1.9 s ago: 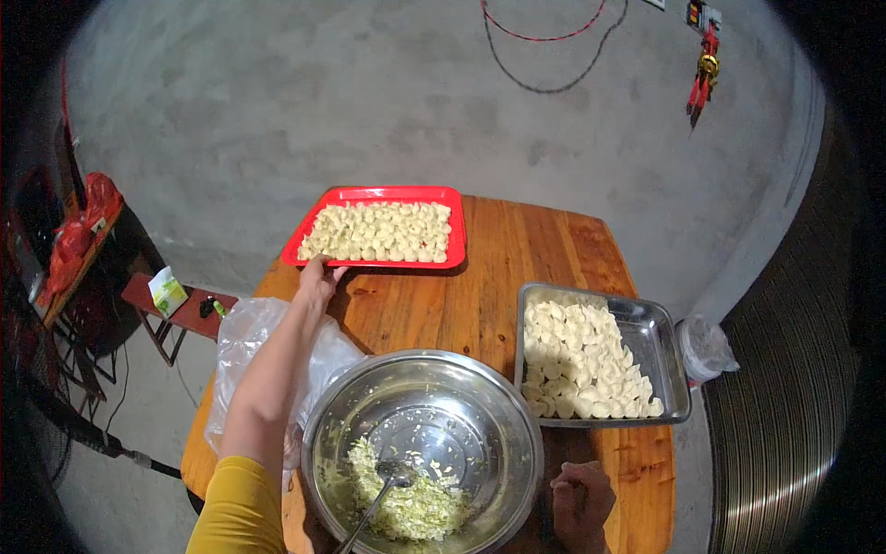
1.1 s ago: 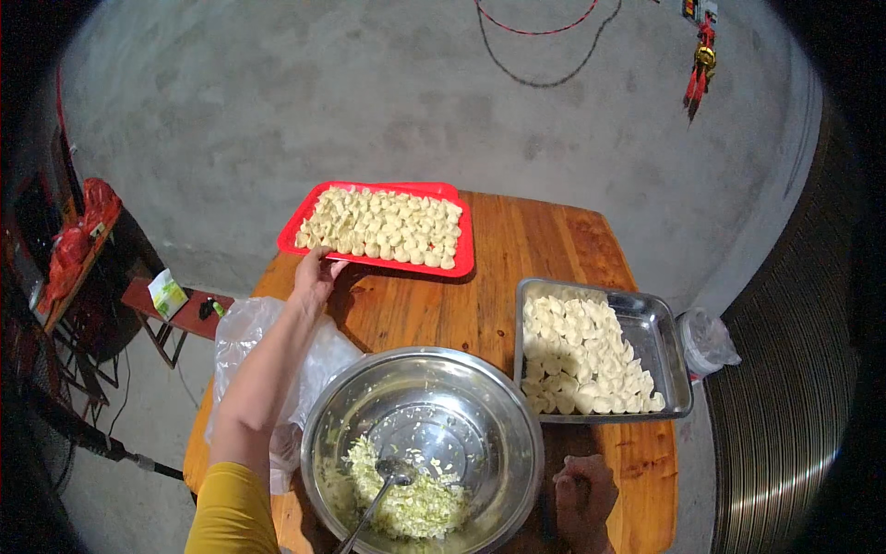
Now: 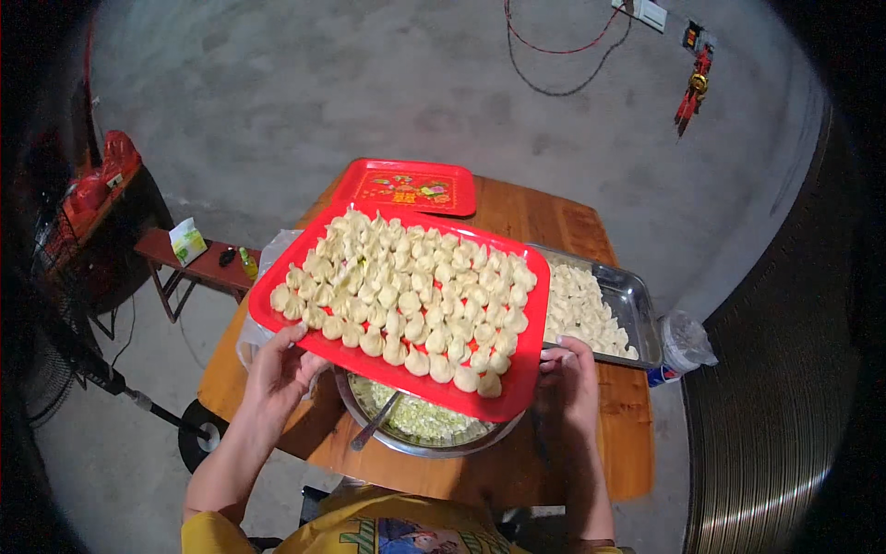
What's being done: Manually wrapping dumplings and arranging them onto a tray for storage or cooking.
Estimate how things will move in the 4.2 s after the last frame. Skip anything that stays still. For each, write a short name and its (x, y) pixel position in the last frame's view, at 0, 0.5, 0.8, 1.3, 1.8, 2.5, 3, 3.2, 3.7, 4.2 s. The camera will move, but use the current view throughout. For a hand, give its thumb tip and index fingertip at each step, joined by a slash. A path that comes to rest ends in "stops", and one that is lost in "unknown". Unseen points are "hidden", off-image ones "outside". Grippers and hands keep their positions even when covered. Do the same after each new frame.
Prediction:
red plastic tray of dumplings: (404, 302) (407, 293) (395, 277) (391, 275) (378, 259) (344, 244) (327, 241) stops
raw dumpling: (281, 296) (284, 270) (279, 244) (276, 233) (265, 210) (226, 202) (212, 206) (210, 207) (212, 204) (204, 217)
raw dumpling: hidden (298, 300) (293, 286) (293, 287) (287, 274) (267, 268) (267, 268) (259, 274) (264, 257) (266, 261)
raw dumpling: hidden (319, 312) (315, 302) (314, 306) (311, 298) (298, 294) stops
left hand: (298, 327)/(307, 315) (303, 309)/(311, 298) (297, 285)/(306, 279) (294, 274)/(303, 272) (283, 244)/(293, 245) (228, 227)/(230, 215) (217, 230)/(216, 219) (215, 231)/(214, 219) (216, 224)/(217, 216) (213, 217)/(219, 225)
right hand: (567, 355)/(558, 342) (536, 319)/(541, 308) (519, 298)/(528, 297) (515, 291)/(524, 293) (494, 258)/(500, 262) (372, 195)/(370, 185) (235, 222)/(229, 212) (232, 228)/(224, 217) (230, 206)/(231, 200) (228, 206)/(234, 215)

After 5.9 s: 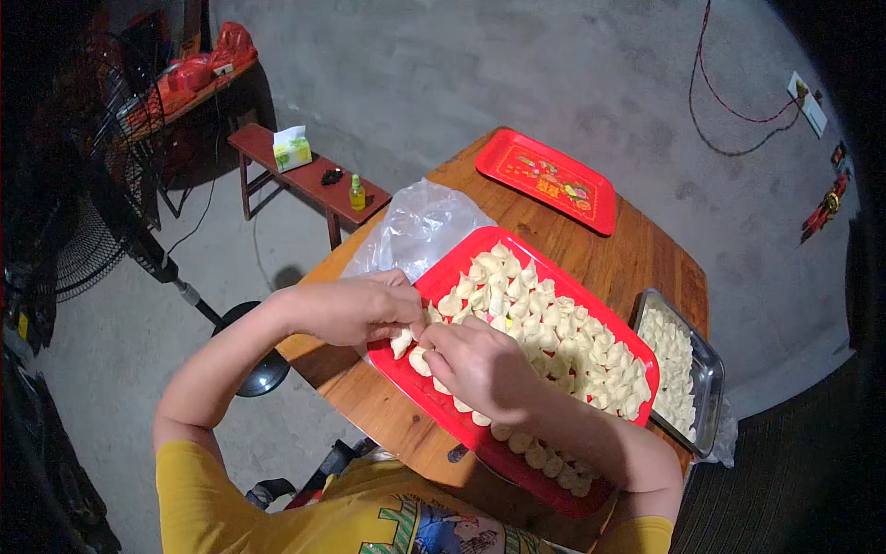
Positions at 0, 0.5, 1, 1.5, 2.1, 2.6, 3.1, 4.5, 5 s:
raw dumpling: (421, 360) (428, 360) (437, 330) (431, 343) (437, 359) hidden hidden (434, 352) (434, 352)
left hand: (397, 340)/(416, 335) (391, 345)/(423, 339) (438, 363)/(447, 310) (436, 361)/(454, 326) (434, 367)/(463, 348) (468, 382)/(473, 370) (473, 376)/(476, 371) (438, 290)/(435, 287) (436, 319)/(452, 310)
right hand: (433, 359)/(435, 345) (445, 360)/(446, 349) (461, 323)/(454, 319) (482, 327)/(477, 326) (501, 347)/(502, 342) (501, 401)/(503, 388) (514, 393)/(516, 384) (474, 390)/(471, 370) (468, 369)/(466, 355)

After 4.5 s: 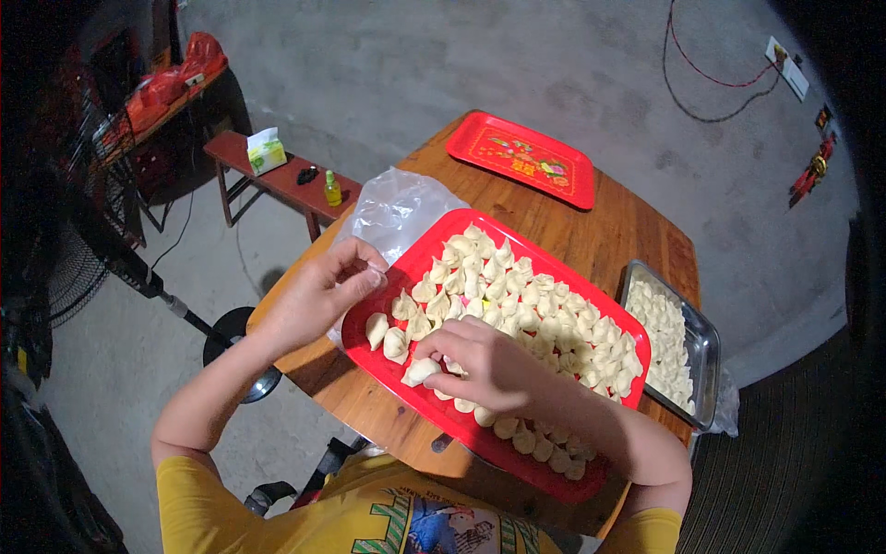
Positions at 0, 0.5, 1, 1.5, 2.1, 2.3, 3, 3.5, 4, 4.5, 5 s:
raw dumpling: (404, 306) (400, 302) (399, 297) (395, 300) (392, 299) (391, 298) (389, 301) (389, 308) (407, 310) (428, 318) hidden
left hand: (382, 278)/(381, 275) (387, 308)/(403, 297) (400, 294)/(399, 288) (396, 279)/(391, 280) (397, 304)/(403, 292) (385, 303)/(402, 291) (384, 315)/(391, 301) (385, 324)/(397, 290) (405, 328)/(416, 304) (423, 315)/(433, 301) (442, 340)/(461, 332)
right hand: (430, 380)/(425, 359) (423, 359)/(420, 343) (441, 327)/(442, 320) (432, 314)/(434, 304) (428, 312)/(429, 305) (419, 320)/(413, 310) (414, 318)/(409, 310) (411, 303)/(410, 305) (443, 282)/(442, 285) (474, 295)/(472, 304) (498, 330)/(497, 322)

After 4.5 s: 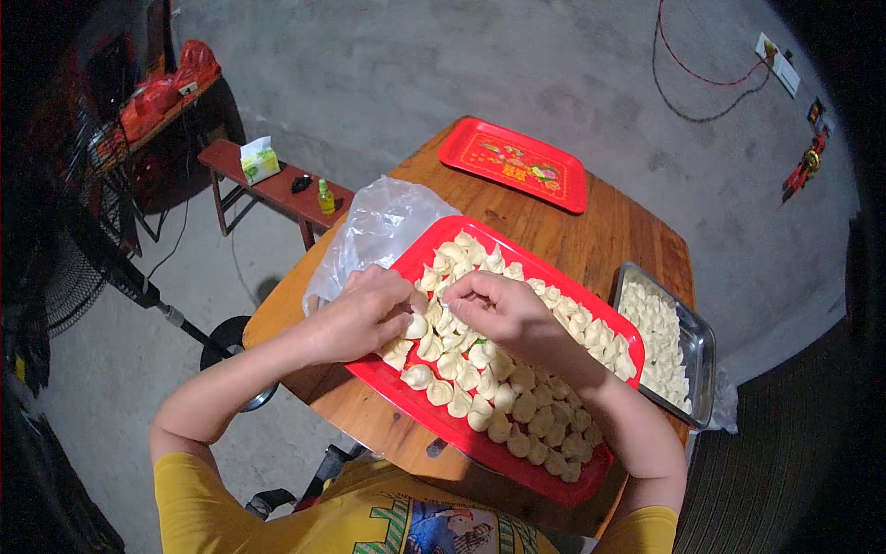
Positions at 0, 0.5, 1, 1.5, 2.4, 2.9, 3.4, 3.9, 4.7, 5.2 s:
raw dumpling: hidden (460, 339) (462, 333) (448, 339) (442, 347) (435, 354) hidden hidden hidden hidden
left hand: (410, 323)/(419, 310) (428, 347)/(447, 340) (455, 328)/(454, 326) (426, 316)/(426, 313) (401, 389)/(413, 370) (396, 389)/(406, 370) (457, 392)/(463, 379) (468, 402)/(483, 381) (464, 395)/(486, 374) (461, 394)/(480, 376)
right hand: (457, 304)/(456, 312) (483, 337)/(482, 329) (478, 353)/(477, 314) (452, 357)/(451, 325) (443, 354)/(445, 330) (440, 346)/(444, 326) (516, 398)/(511, 385) (523, 420)/(520, 411) (527, 400)/(522, 390) (518, 407)/(516, 394)

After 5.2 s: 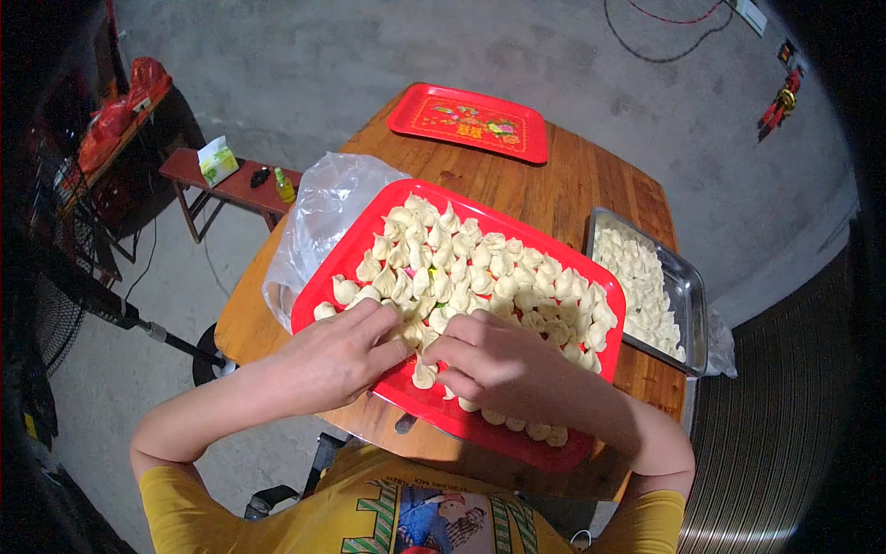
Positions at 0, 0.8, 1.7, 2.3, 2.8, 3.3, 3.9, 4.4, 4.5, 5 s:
left hand: (379, 371)/(399, 348) (380, 367)/(397, 349) (382, 372)/(392, 350) (446, 377)/(458, 359) (463, 376)/(465, 358) (489, 407)/(512, 377) (476, 404)/(501, 377) (481, 405)/(493, 381) (486, 405)/(499, 379) (499, 407)/(520, 382)
right hand: (448, 382)/(441, 366) (428, 365)/(428, 363) (428, 376)/(438, 358) (537, 334)/(535, 328) (576, 375)/(567, 367) (529, 411)/(526, 399) (522, 410)/(512, 403) (514, 391)/(511, 387) (515, 391)/(517, 386) (555, 407)/(557, 392)

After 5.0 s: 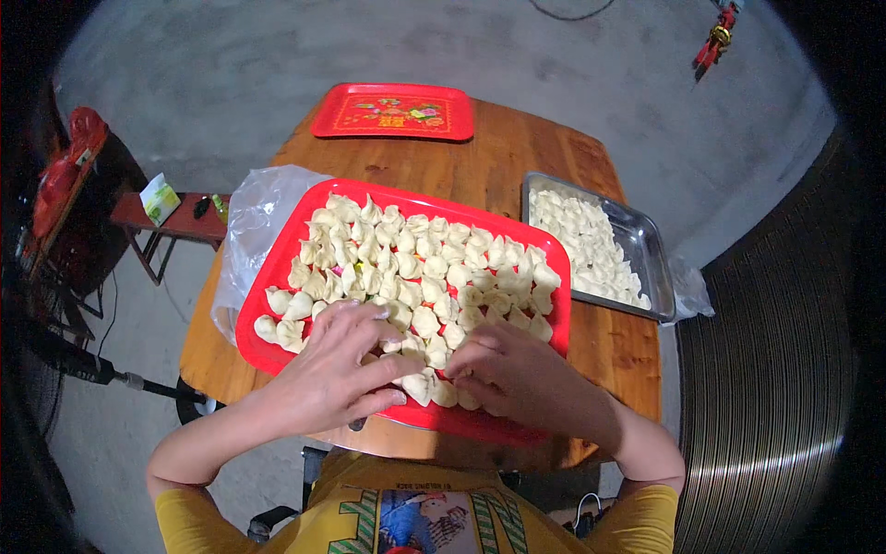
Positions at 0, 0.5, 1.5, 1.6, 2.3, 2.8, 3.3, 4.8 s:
raw dumpling: hidden (463, 396) (463, 396) (463, 396) (461, 400) (473, 376) (475, 403) (447, 409)
left hand: (397, 395)/(412, 365) (425, 388)/(447, 375) (456, 399)/(464, 388) (455, 400)/(463, 389) (458, 401)/(465, 390) (477, 383)/(477, 375) (433, 422)/(452, 396) (425, 421)/(427, 399)
right hand: (460, 388)/(458, 371) (504, 410)/(495, 395) (513, 401)/(509, 383) (515, 396)/(513, 380) (493, 406)/(508, 395) (501, 414)/(506, 379) (488, 435)/(493, 401) (461, 426)/(461, 400)

